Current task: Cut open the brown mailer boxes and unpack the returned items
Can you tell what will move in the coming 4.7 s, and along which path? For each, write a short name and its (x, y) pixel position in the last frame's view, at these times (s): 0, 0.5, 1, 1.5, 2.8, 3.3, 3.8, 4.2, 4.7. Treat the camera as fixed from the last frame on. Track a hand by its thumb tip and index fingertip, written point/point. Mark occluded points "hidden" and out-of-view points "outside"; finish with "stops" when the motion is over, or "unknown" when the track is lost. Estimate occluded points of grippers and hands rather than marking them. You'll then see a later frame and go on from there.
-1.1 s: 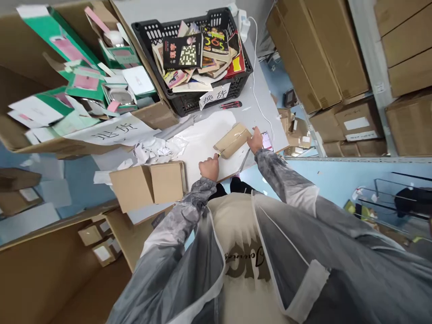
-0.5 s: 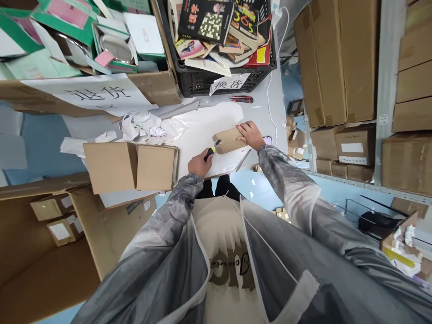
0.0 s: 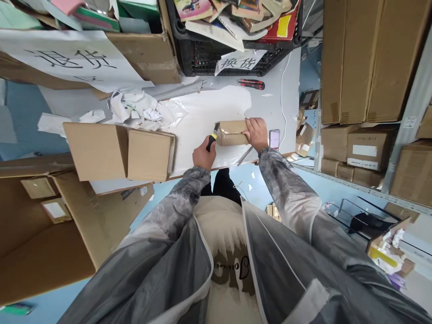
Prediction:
brown cardboard mailer box with white label: (233, 133) (234, 133) (236, 135) (236, 135) (222, 128) (220, 128) (219, 124) (223, 123) (226, 133)
black and yellow utility knife: (212, 138) (214, 149) (212, 147) (210, 146) (204, 155) (200, 139) (201, 143) (204, 140) (191, 141)
left hand: (213, 144)/(210, 136) (214, 155)/(209, 147) (212, 152)/(208, 144) (208, 151)/(206, 144) (206, 156)/(207, 156) (202, 141)/(200, 137) (203, 145)/(199, 139) (206, 144)/(204, 137) (196, 148)/(186, 140)
right hand: (238, 130)/(241, 118) (246, 114)/(245, 119) (232, 142)/(236, 134) (231, 147)/(235, 137) (223, 142)/(229, 144) (216, 136)/(218, 119) (213, 125)/(218, 114) (223, 104)/(230, 110) (238, 126)/(239, 118)

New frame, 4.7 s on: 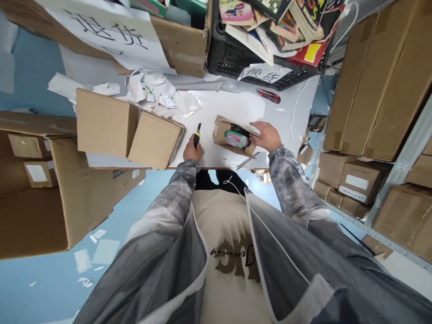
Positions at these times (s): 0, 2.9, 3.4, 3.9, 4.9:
brown cardboard mailer box with white label: (234, 136) (232, 129) (231, 114) stops
green and pink product box: (236, 138) (228, 164) (226, 168) (241, 167) (267, 159)
right hand: (247, 132)/(249, 125) (249, 147)/(231, 157) (251, 125)/(230, 140) (247, 150)/(237, 159) (270, 155)/(281, 138)

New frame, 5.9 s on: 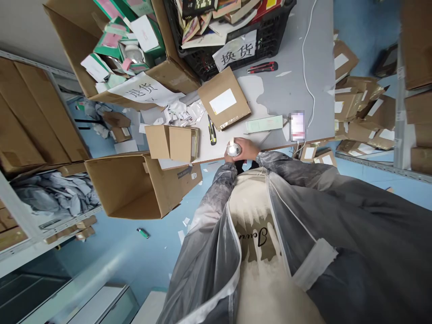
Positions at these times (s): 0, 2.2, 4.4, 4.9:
white cylindrical bottle: (234, 149) (213, 146) (224, 161) (230, 161)
left hand: (234, 139)/(235, 142) (210, 164)/(224, 144) (221, 155)/(230, 151) (234, 167)/(233, 150)
right hand: (232, 158)/(228, 146) (185, 158)/(204, 135) (225, 140)/(230, 150) unknown

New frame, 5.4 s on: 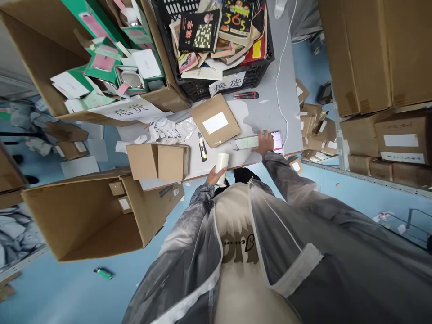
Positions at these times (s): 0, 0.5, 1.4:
green and pink product box: (248, 142) (251, 143) (204, 209)
white cylindrical bottle: (221, 167) (218, 165) (180, 215)
left hand: (228, 166)/(224, 168) (224, 176)/(213, 157) (161, 220)/(182, 182)
right hand: (246, 137)/(255, 137) (251, 148)/(255, 140) (234, 186)/(230, 176)

